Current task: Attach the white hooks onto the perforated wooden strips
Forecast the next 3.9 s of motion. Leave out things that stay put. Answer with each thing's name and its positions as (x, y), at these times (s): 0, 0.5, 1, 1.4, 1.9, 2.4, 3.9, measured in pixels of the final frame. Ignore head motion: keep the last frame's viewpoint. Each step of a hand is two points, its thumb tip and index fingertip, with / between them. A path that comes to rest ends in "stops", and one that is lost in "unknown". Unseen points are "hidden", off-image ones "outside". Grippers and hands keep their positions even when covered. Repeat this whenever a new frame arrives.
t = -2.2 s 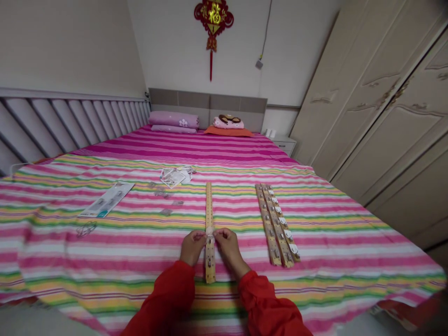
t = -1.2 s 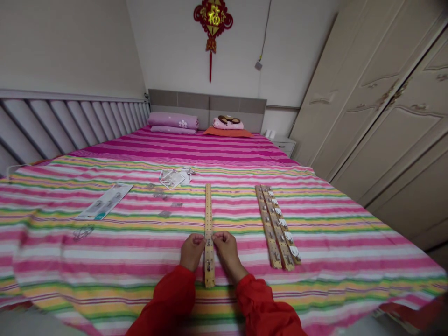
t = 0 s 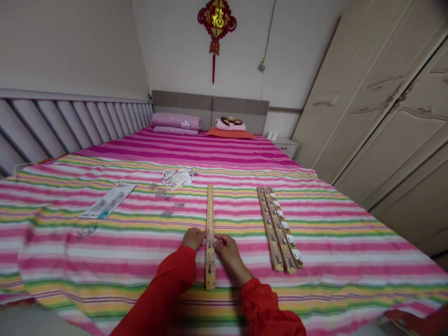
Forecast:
perforated wooden strip: (210, 232) (210, 234) (210, 241) stops
translucent adhesive hook: (210, 242) (210, 243) (211, 253) stops
translucent adhesive hook: (167, 214) (167, 214) (167, 214) (165, 213) (189, 222) (211, 233) (210, 231)
left hand: (209, 229)/(202, 238) (212, 236)/(204, 243) (180, 225)/(179, 225) (165, 216)/(167, 216) (185, 221)/(182, 219) (206, 236)/(202, 236) (211, 225)/(207, 226)
right hand: (214, 244)/(214, 238) (213, 245)/(210, 242) (216, 247)/(213, 248) (218, 245)/(215, 250) (221, 243)/(218, 248) (219, 241)/(220, 236) (215, 233)/(216, 234)

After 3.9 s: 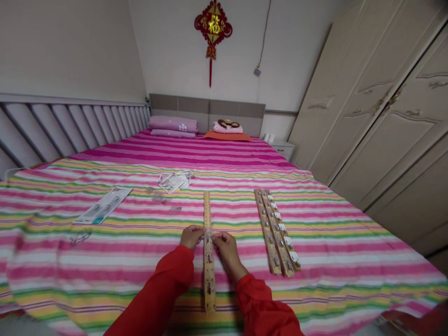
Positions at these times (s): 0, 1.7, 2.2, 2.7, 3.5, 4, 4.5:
translucent adhesive hook: (176, 208) (176, 208) (176, 208) (176, 204) (209, 229) (210, 233) (210, 224)
left hand: (208, 229)/(205, 230) (208, 225)/(200, 234) (180, 213)/(179, 215) (181, 206)/(182, 209) (208, 235)/(215, 216) (211, 238)/(216, 224) (208, 220)/(205, 220)
right hand: (213, 237)/(214, 238) (210, 238)/(214, 237) (212, 234)/(214, 238) (213, 232)/(215, 240) (217, 229)/(216, 236) (214, 234)/(215, 236) (215, 226)/(215, 229)

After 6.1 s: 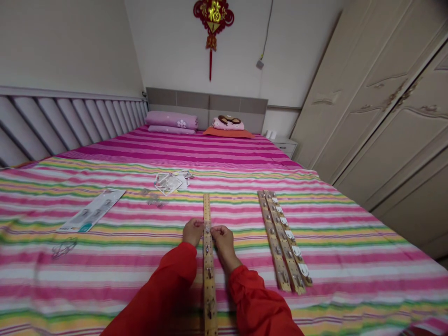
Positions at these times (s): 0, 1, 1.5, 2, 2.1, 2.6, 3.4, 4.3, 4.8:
translucent adhesive hook: (207, 230) (208, 229) (207, 232) (207, 232) (207, 232) (207, 233) (207, 233) (207, 234) (211, 243)
left hand: (206, 224)/(203, 223) (205, 218)/(201, 225) (208, 238)/(201, 230) (209, 234)/(202, 232) (208, 232)/(202, 234) (207, 239)/(201, 240) (206, 237)/(201, 240) (209, 240)/(207, 241) (210, 251)/(209, 254)
right hand: (212, 230)/(213, 231) (211, 233)/(213, 230) (211, 233)/(214, 230) (211, 233)/(213, 231) (211, 232)/(213, 231) (213, 236)/(213, 230) (211, 238)/(213, 231) (211, 239)/(210, 233) (212, 249)/(212, 244)

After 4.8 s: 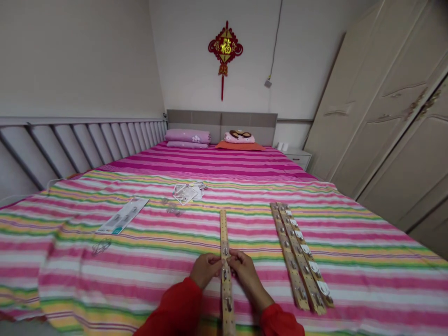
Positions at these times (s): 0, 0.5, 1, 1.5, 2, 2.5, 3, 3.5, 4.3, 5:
translucent adhesive hook: (175, 212) (175, 212) (174, 210) (188, 232) (208, 246) (222, 248) (223, 256) (226, 249) (226, 227) (225, 231)
right hand: (226, 257)/(226, 253) (232, 248)/(230, 254) (233, 247)/(232, 255) (234, 247)/(233, 256) (236, 247)/(234, 250) (228, 245)/(227, 246) (220, 258)/(221, 240) (230, 246)/(230, 248) (229, 228)/(230, 231) (228, 230)/(230, 233)

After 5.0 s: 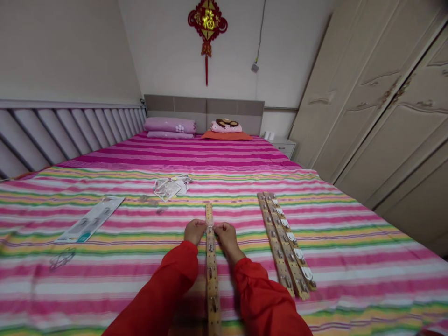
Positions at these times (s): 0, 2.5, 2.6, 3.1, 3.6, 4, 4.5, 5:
translucent adhesive hook: (160, 211) (159, 209) (162, 208) (196, 228) (209, 231) (211, 219) (209, 212) (210, 215)
left hand: (207, 225)/(206, 225) (162, 209)/(160, 212) (164, 209)/(162, 210) (193, 225)/(193, 224) (206, 225)/(210, 225) (208, 217)/(204, 214) (210, 212)/(206, 211) (209, 215)/(209, 213)

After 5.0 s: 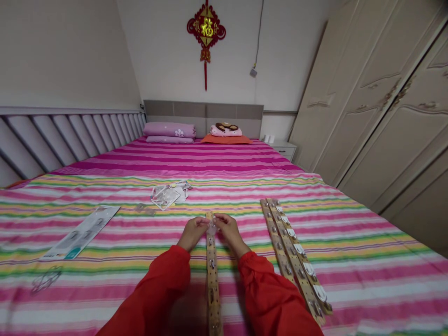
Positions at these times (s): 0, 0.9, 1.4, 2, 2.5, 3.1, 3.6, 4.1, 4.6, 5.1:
perforated wooden strip: (212, 274) (212, 274) (212, 273) (212, 273) (212, 273) (212, 273) (213, 275) (212, 266) (212, 261) (212, 261)
left hand: (210, 226)/(210, 223) (209, 219)/(206, 218) (208, 221)/(206, 221) (207, 222)/(206, 223) (208, 223)/(206, 225) (208, 224)/(205, 226) (210, 225)/(209, 222) (205, 223)/(205, 218) (156, 211)/(155, 206) (158, 214)/(156, 213)
right hand: (214, 221)/(214, 216) (215, 219)/(217, 220) (214, 222)/(215, 224) (213, 224)/(215, 226) (214, 225)/(215, 228) stops

